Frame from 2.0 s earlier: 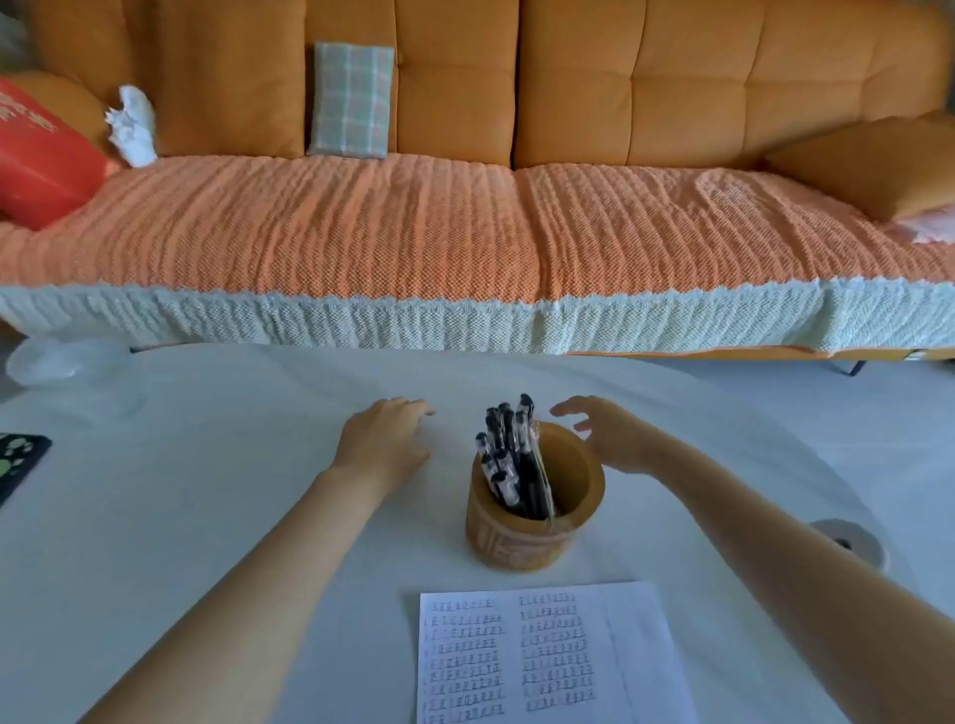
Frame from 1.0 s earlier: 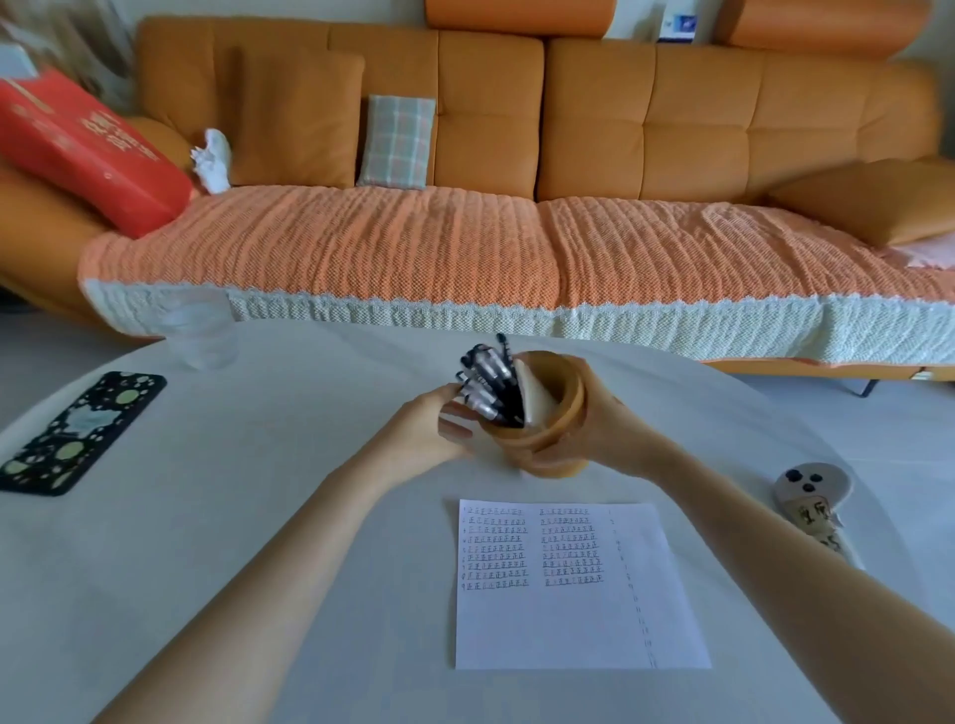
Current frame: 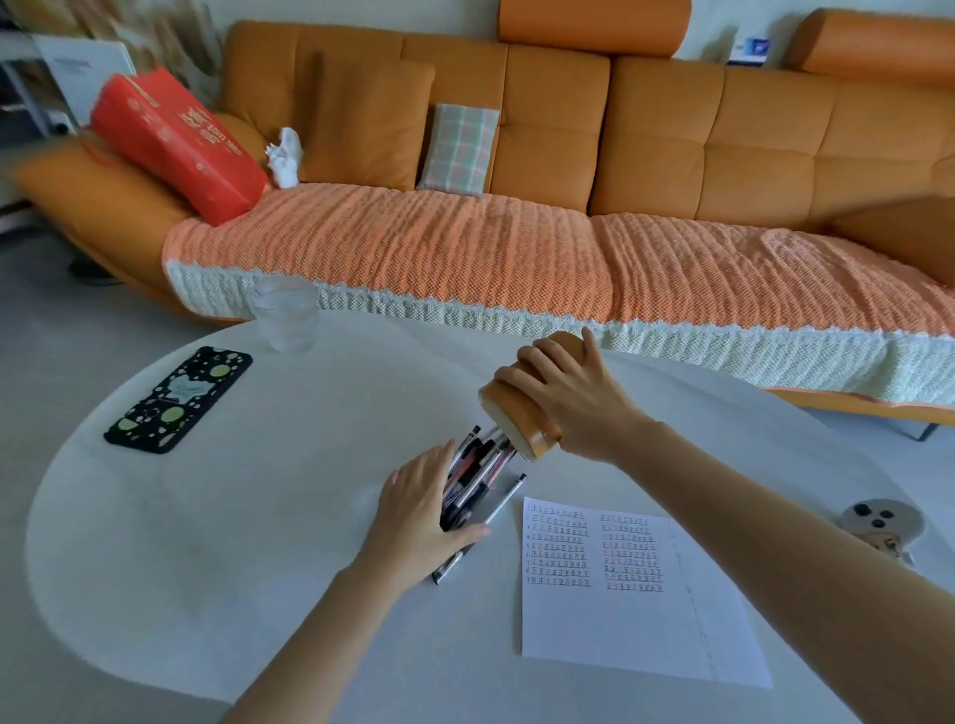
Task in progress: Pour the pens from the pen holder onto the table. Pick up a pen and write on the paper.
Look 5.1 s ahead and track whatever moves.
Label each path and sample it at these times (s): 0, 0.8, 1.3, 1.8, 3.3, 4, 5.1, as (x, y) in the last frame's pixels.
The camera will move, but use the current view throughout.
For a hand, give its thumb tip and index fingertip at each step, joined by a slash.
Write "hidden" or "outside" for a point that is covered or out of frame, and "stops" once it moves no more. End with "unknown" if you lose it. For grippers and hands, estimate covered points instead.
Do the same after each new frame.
bamboo pen holder: (533, 400) (586, 358) (603, 397) (594, 411) stops
bunch of gel pens: (467, 485) (455, 474) (459, 474) (453, 482) (429, 501) stops
gel pen with red-marked label: hidden hidden (475, 511) (475, 511) (587, 520) (652, 556) (637, 568)
clear pen cap with black clip: hidden hidden (450, 555) (450, 555) hidden (494, 575) (539, 601)
white paper with handwriting: (630, 590) (630, 590) (630, 590) (630, 590) (630, 590) (630, 590) (647, 575)
left hand: (496, 521)/(455, 431) (468, 508)/(433, 479) (455, 481)/(444, 474) (452, 507)/(441, 502) (558, 541)/(557, 542) (538, 599)/(538, 544) (596, 631)/(554, 555)
right hand: (562, 437)/(508, 374) (601, 389)/(571, 323) (583, 430)/(623, 354) (583, 446)/(611, 378) (594, 487)/(586, 514) (636, 531)/(622, 514) (587, 549)/(607, 590)

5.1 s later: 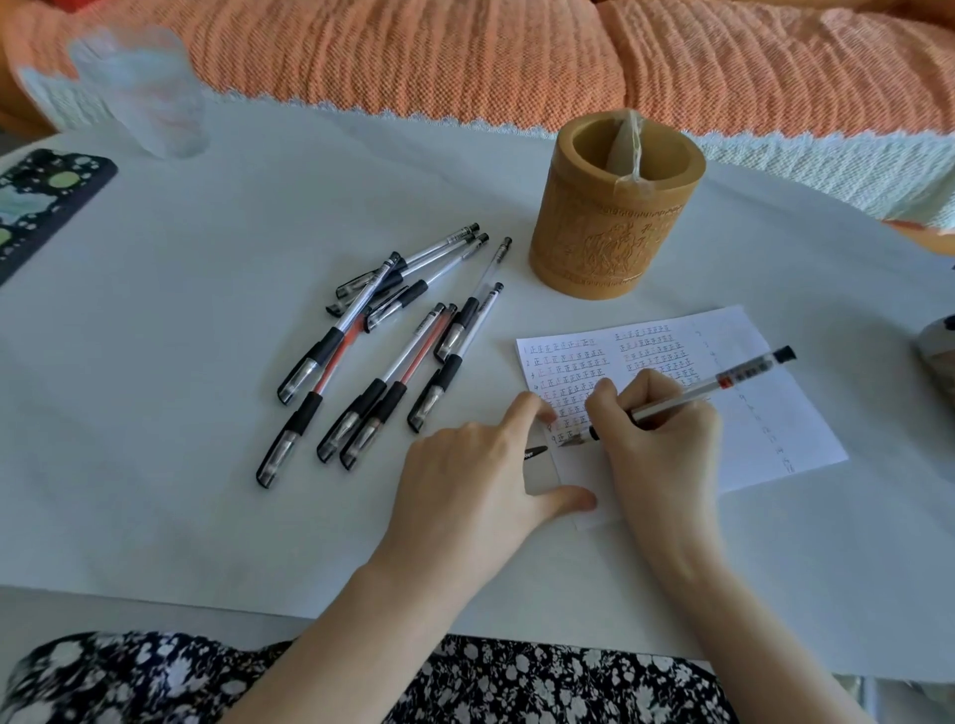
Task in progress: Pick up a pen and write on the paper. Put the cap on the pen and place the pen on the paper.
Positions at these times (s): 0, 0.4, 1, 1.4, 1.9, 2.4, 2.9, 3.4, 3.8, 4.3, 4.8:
gel pen with red-marked label: (679, 399) (675, 398) (674, 398) (678, 396) (682, 397) (679, 397) (679, 398) (677, 397) (681, 397) (731, 373) (703, 374)
clear pen cap with black clip: (534, 451) (535, 453) (535, 451) (534, 452) (534, 452) (535, 452) (535, 452) (535, 453) (535, 454) (546, 431) (574, 448)
left hand: (612, 482)/(554, 395) (608, 483)/(553, 398) (606, 485)/(552, 400) (610, 486)/(557, 400) (606, 486)/(555, 399) (607, 486)/(556, 400) (607, 486)/(556, 399) (608, 484)/(555, 399) (616, 480)/(558, 394) (556, 433)/(577, 385) (593, 449)/(612, 382)
right hand: (599, 385)/(627, 432) (595, 386)/(621, 435) (597, 389)/(623, 435) (603, 387)/(633, 434) (606, 388)/(636, 433) (605, 395)/(635, 434) (601, 393)/(629, 433) (599, 399)/(631, 436) (607, 401)/(640, 434) (656, 328)/(692, 395) (607, 354)/(647, 412)

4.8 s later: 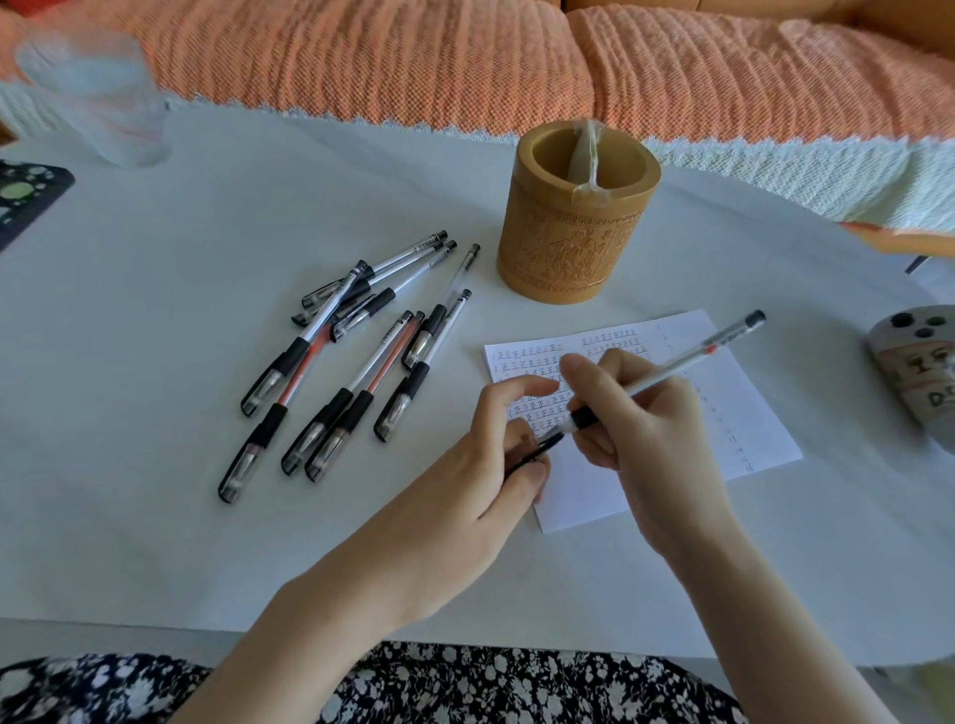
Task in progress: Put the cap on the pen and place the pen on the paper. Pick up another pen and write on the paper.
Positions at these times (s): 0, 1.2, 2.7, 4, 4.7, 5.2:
gel pen with red-marked label: (657, 376) (582, 336) (588, 308) stops
black gel pen with barcode: (424, 364) (424, 364) (596, 332) (655, 386) stops
clear pen cap with black clip: (534, 452) (512, 376) (527, 308) stops
clear pen cap with black clip: (389, 418) (389, 418) (516, 379) (498, 456) stops
left hand: (554, 453)/(570, 387) (540, 375)/(522, 408) (531, 378)/(546, 394) (562, 473)/(521, 394) stops
right hand: (568, 358)/(605, 414) (548, 356)/(531, 373) (540, 347)/(541, 358) (569, 380)/(601, 429) stops

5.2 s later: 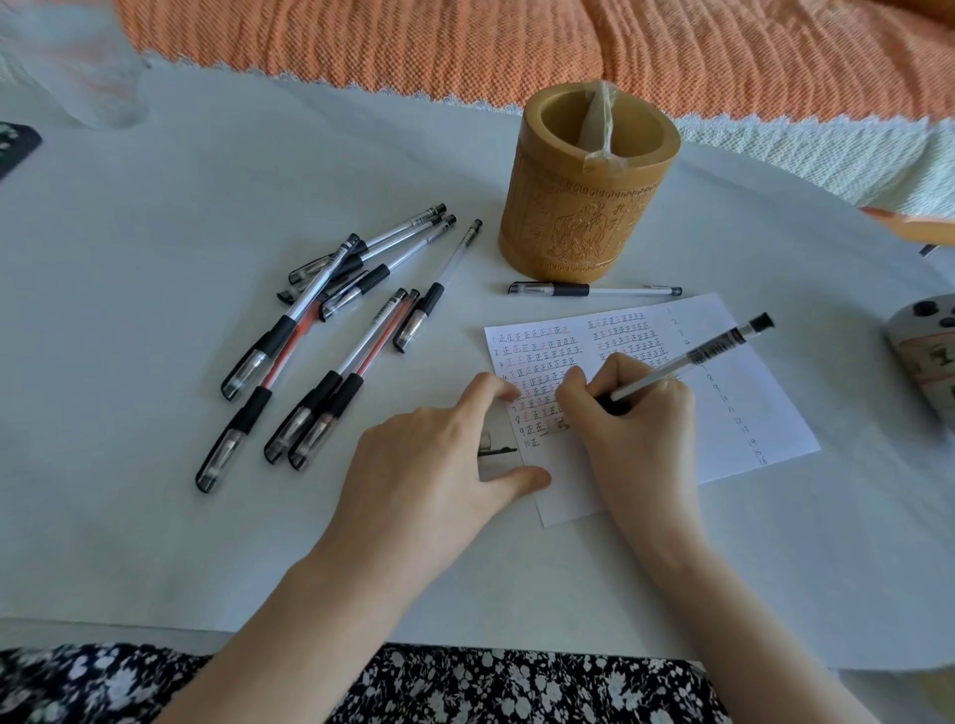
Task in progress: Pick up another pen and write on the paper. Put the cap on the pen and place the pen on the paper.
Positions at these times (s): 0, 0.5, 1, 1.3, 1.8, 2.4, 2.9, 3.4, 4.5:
black gel pen with barcode: (660, 375) (658, 373) (661, 375) (656, 373) (655, 374) (655, 373) (702, 344) (632, 365) (614, 302)
clear pen cap with black clip: (497, 446) (497, 447) (497, 447) (496, 447) (496, 447) (496, 448) (516, 414) (531, 431) (547, 302)
left hand: (561, 467)/(518, 386) (561, 469)/(518, 389) (562, 470)/(518, 386) (559, 467)/(516, 387) (560, 469)/(517, 388) (566, 466)/(522, 383) (528, 415)/(540, 373) (557, 434)/(573, 365) (428, 349)/(447, 326)
right hand: (570, 371)/(602, 422) (566, 380)/(607, 421) (569, 373)/(606, 421) (564, 375)/(599, 422) (564, 377)/(604, 422) (569, 385)/(612, 421) (650, 294)/(618, 368) (559, 347)/(558, 397) (636, 285)/(582, 323)

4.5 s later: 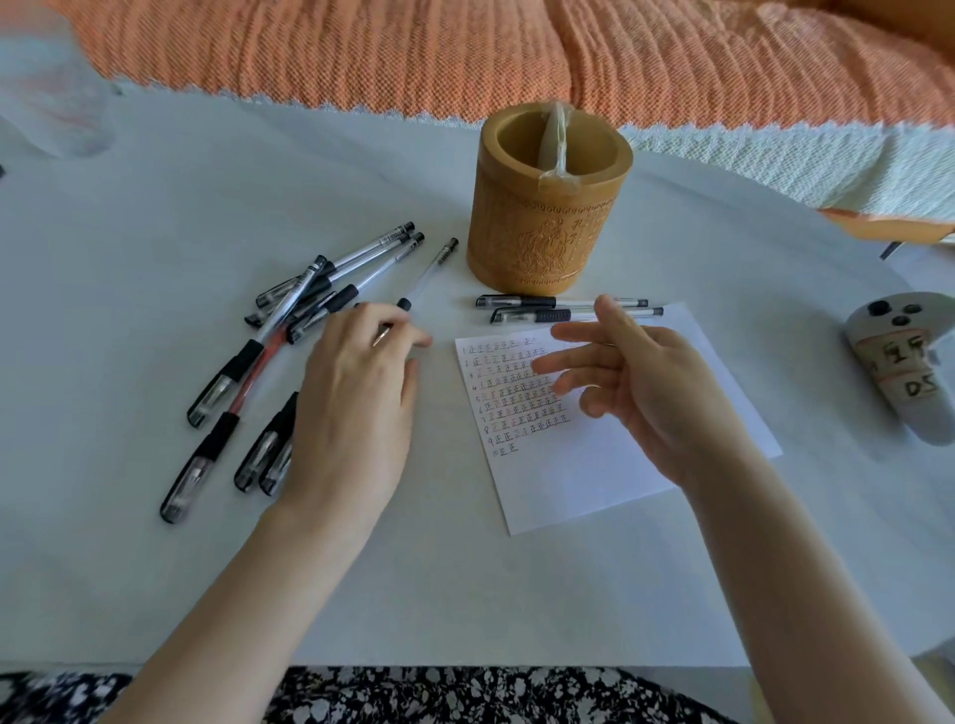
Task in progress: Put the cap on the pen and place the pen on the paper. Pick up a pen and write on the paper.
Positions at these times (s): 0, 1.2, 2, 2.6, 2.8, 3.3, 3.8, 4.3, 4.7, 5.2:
nearly empty clear gel pen: (410, 297) (561, 343) (575, 342) (651, 383) (659, 391) (638, 397) stops
clear pen cap with black clip: hidden (456, 388) (477, 391) (452, 436) (462, 445) (463, 454) stops
left hand: (398, 366)/(416, 343) (502, 374)/(507, 339) (526, 369)/(525, 388) (531, 482)/(496, 415) (544, 491)/(499, 407) stops
right hand: (597, 297)/(548, 336) (541, 321)/(531, 352) (557, 320)/(529, 355) (580, 353)/(553, 372) (542, 357)/(586, 423) (549, 379)/(582, 444) stops

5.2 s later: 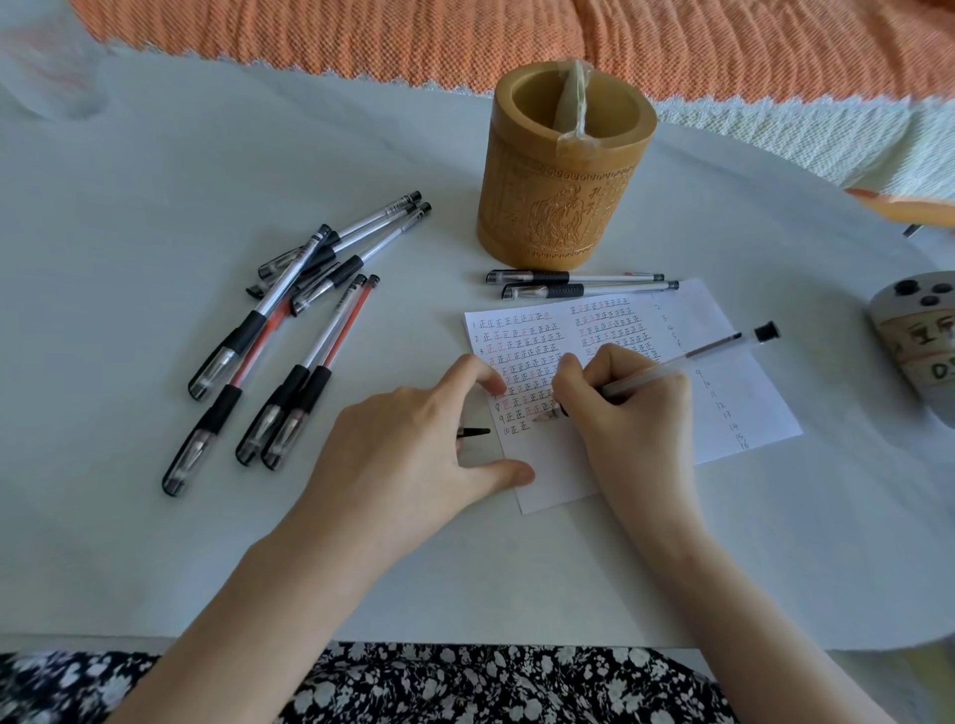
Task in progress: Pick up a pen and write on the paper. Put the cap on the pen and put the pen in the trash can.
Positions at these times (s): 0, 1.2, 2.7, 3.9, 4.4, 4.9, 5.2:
nearly empty clear gel pen: (655, 373) (678, 356) outside hidden hidden hidden hidden
red-ink gel pen: (321, 372) (321, 372) (321, 372) (327, 357) (413, 354) (614, 335) (611, 341)
clear pen cap with black clip: (473, 431) (522, 428) outside hidden hidden hidden hidden
left hand: (549, 470)/(503, 387) (526, 425)/(550, 387) outside (330, 388)/(339, 367) (397, 381)/(402, 353) (541, 363)/(545, 379) (567, 381)/(560, 402)
right hand: (561, 357)/(600, 417) (584, 321)/(574, 388) outside (532, 353)/(533, 337) (473, 321)/(459, 361) (555, 292)/(548, 363) (570, 287)/(552, 362)

